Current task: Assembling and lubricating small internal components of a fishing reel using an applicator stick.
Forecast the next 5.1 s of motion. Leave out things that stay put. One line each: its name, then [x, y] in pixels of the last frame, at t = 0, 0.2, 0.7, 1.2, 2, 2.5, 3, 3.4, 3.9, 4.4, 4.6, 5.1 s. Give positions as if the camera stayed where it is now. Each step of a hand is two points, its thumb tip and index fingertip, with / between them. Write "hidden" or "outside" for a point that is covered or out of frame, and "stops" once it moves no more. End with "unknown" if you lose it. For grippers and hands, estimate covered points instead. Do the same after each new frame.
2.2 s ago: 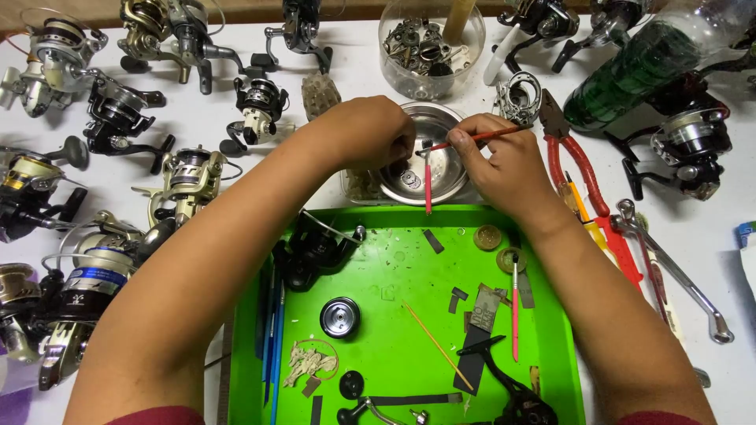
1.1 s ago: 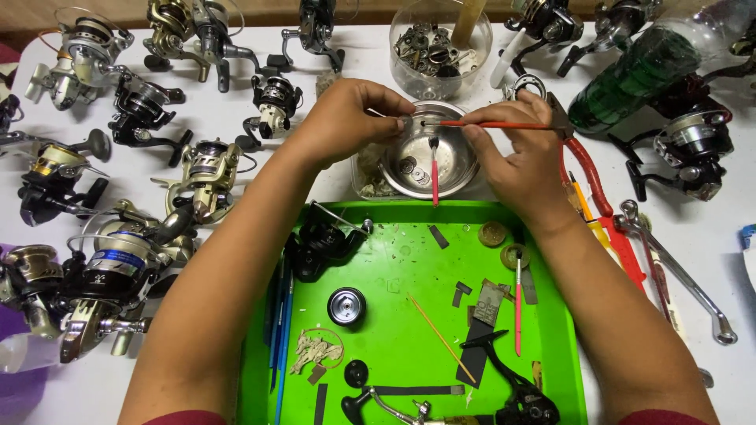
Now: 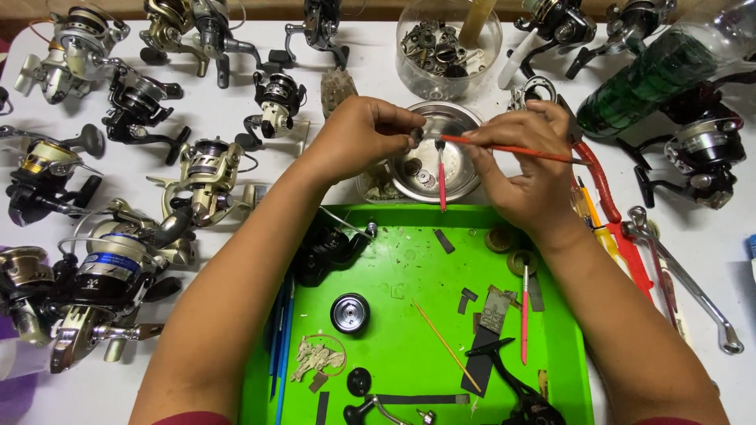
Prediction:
red-orange paintbrush: [506, 148] [511, 145] [515, 144] [512, 148] [488, 129] [487, 126] [476, 124] [468, 126] [465, 144] stops
small round metal bearing: [417, 135] [417, 135] [416, 139] [416, 139] [417, 127] [417, 131] [415, 127] [419, 120] [428, 120] [410, 157] [405, 161] [407, 174]
small dark sandpaper piece: [469, 294] [469, 294] [469, 294] [469, 294] [469, 294] [469, 294] [469, 294] [469, 294] [469, 294] [469, 294] [469, 294] [467, 262]
left hand: [410, 143]/[422, 122] [409, 143]/[423, 123] [408, 148]/[423, 124] [408, 148]/[423, 127] [408, 127]/[416, 125] [406, 133]/[414, 126] [412, 128]/[420, 126] [413, 122]/[424, 117] [418, 125]/[428, 109] [408, 160]/[414, 144] [404, 166]/[410, 145] [406, 176]/[413, 158]
right hand: [464, 142]/[472, 142] [470, 138]/[478, 138] [469, 140]/[475, 138] [467, 143]/[473, 142] [463, 144]/[473, 132] [480, 123]/[483, 116] [506, 107]/[514, 92] [532, 97]/[544, 79] [503, 185]/[530, 187] [481, 302]/[469, 283] [479, 311]/[459, 285] [465, 277]/[462, 275]

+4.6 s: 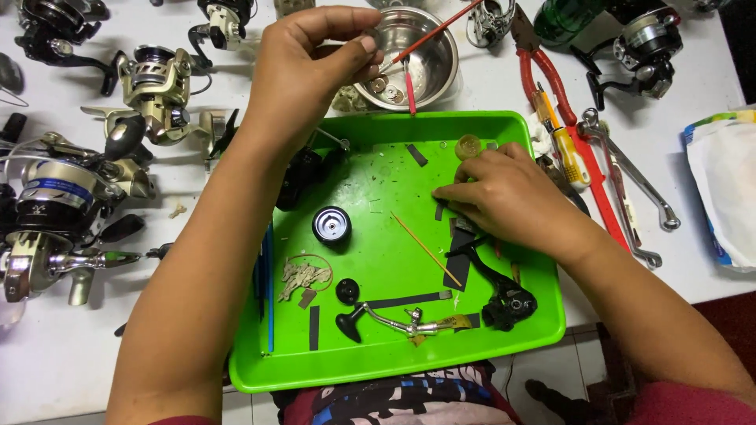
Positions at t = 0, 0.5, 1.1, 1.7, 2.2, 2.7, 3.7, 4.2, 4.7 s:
small round metal bearing: [376, 37] [380, 46] [397, 61] [391, 82] [388, 94] [394, 89] stops
small dark sandpaper piece: [445, 202] [443, 152] [446, 83] [397, 82] [396, 99] [400, 94] [408, 89] [418, 87] [423, 89]
left hand: [375, 41]/[380, 20] [379, 46]/[385, 30] [395, 66]/[402, 45] [390, 88]/[395, 62] [383, 97]/[382, 51] [388, 91]/[396, 70] [390, 94]/[402, 77] [390, 88]/[394, 81] [400, 102]/[398, 72]
right hand: [456, 212]/[436, 190] [444, 157]/[441, 159] [450, 83]/[452, 78] [394, 88]/[390, 87] [399, 99]/[400, 94] [406, 92]/[401, 107] [417, 92]/[411, 108] [427, 85]/[420, 105] [431, 85]/[428, 107]

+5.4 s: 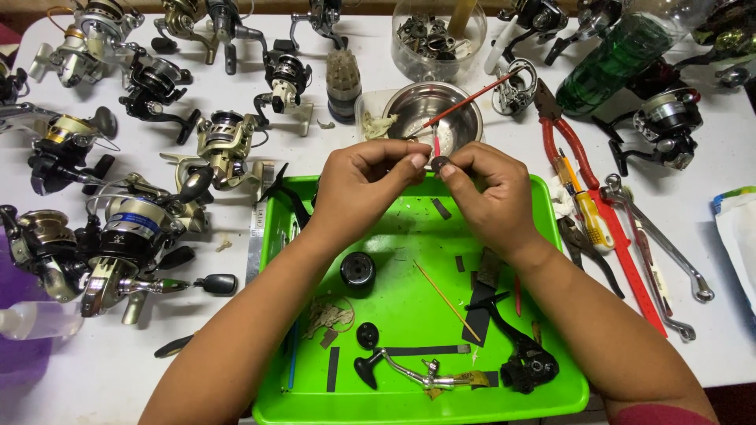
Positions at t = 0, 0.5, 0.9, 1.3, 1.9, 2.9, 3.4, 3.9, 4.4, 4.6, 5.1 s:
small round metal bearing: [426, 158] [433, 161] [431, 160] [432, 163] [433, 161] [412, 143] [417, 146] [417, 143] [419, 154] stops
small dark sandpaper piece: [439, 163] [441, 160] [438, 162] [439, 163] [439, 163] [416, 143] [424, 148] [429, 140] [424, 154] stops
left hand: [422, 159]/[427, 148] [427, 165]/[430, 159] [430, 164]/[433, 164] [429, 165]/[435, 165] [431, 163]/[437, 161] [408, 147]/[414, 137] [413, 146]/[415, 139] [417, 147]/[416, 137] [416, 156]/[418, 151] [415, 162]/[417, 160] [414, 166]/[417, 162]
right hand: [446, 161]/[444, 179] [446, 162]/[440, 178] [439, 166]/[436, 186] [443, 163]/[438, 187] [439, 168]/[436, 192] [418, 146]/[422, 176] [423, 149]/[425, 180] [434, 146]/[422, 168] [426, 153]/[429, 184] [429, 157]/[436, 187] [430, 161]/[439, 190]

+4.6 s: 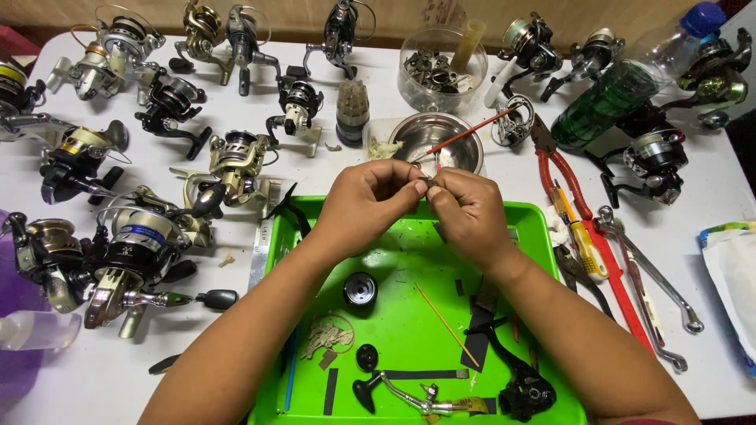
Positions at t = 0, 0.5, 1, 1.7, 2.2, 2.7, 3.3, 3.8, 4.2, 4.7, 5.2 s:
left hand: [421, 188]/[423, 186] [421, 192]/[424, 188] [423, 188]/[429, 179] [425, 173]/[427, 171] [427, 177]/[430, 166] [421, 173]/[420, 171] [422, 186]/[424, 180] [424, 188]/[427, 179] [425, 184]/[427, 176] [421, 186]/[425, 178] [419, 186]/[425, 180]
right hand: [435, 184]/[440, 212] [436, 187]/[443, 215] [433, 184]/[434, 213] [434, 176]/[423, 197] [445, 169]/[434, 187] [435, 172]/[423, 188] [436, 179]/[429, 202] [439, 179]/[429, 202] [440, 176]/[431, 199] [436, 179]/[429, 200] [434, 182]/[428, 200]

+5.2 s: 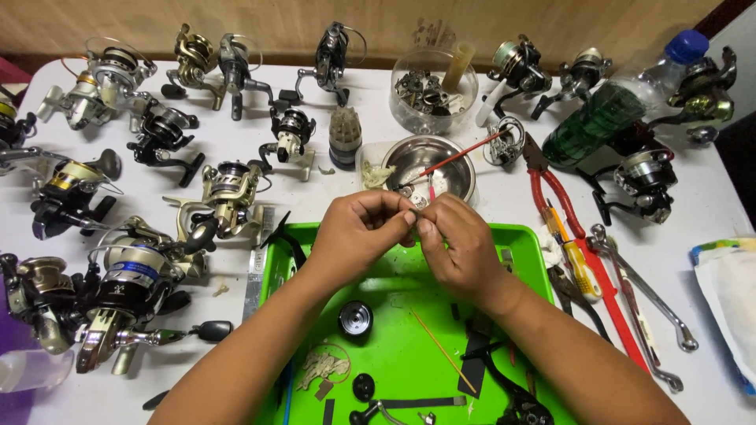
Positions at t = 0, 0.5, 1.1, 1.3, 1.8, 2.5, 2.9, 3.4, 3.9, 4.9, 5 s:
small round metal bearing: [415, 214] [416, 212] [419, 205] [417, 204] [419, 214] [421, 209] [421, 208] [420, 208] [416, 210] [411, 194] [413, 194]
left hand: [411, 217]/[417, 212] [412, 214]/[415, 208] [417, 209]/[419, 200] [415, 207]/[416, 201] [418, 216]/[421, 209] [419, 211]/[421, 208] [416, 207]/[419, 202] [415, 209]/[417, 207] [416, 210]/[420, 206] [405, 196]/[409, 185] [411, 198]/[411, 187]
right hand: [425, 219]/[420, 234] [424, 214]/[419, 233] [426, 215]/[425, 217] [425, 217]/[424, 223] [426, 215]/[423, 235] [429, 210]/[419, 230] [432, 206]/[426, 216] [423, 217]/[424, 230] [430, 211]/[422, 228] [435, 208]/[423, 220] [435, 207]/[424, 218]

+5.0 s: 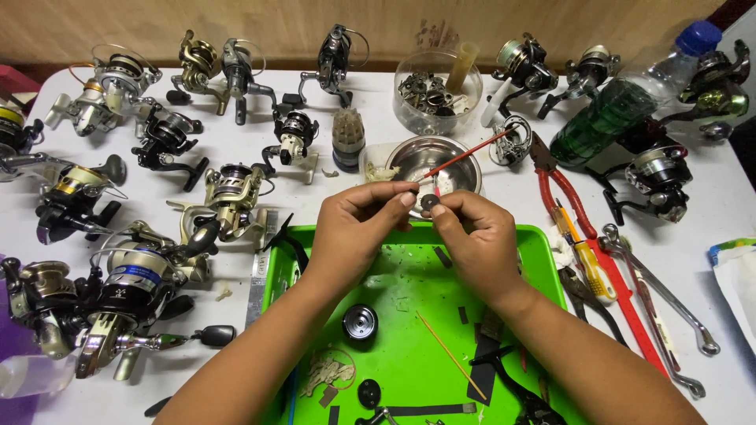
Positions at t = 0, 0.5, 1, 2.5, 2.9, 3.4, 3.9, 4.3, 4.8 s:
small round metal bearing: [415, 192] [425, 207] [427, 213] [428, 220] [428, 217] [428, 218] [426, 220] [426, 216] [426, 210]
small dark sandpaper piece: [430, 202] [433, 207] [435, 212] [433, 220] [433, 220] [432, 220] [432, 220] [432, 218] [433, 211]
left hand: [412, 196]/[412, 185] [422, 212]/[421, 202] [422, 218]/[424, 216] [423, 225]/[427, 220] [423, 222]/[427, 219] [428, 221]/[429, 220] [427, 224]/[430, 216] [426, 220]/[427, 211] [421, 211]/[424, 204]
right hand: [438, 205]/[427, 217] [439, 208]/[428, 222] [444, 213]/[436, 233] [439, 218]/[442, 242] [437, 219]/[440, 245] [436, 221]/[436, 245] [440, 222]/[438, 244] [436, 218]/[432, 241] [437, 211]/[435, 230]

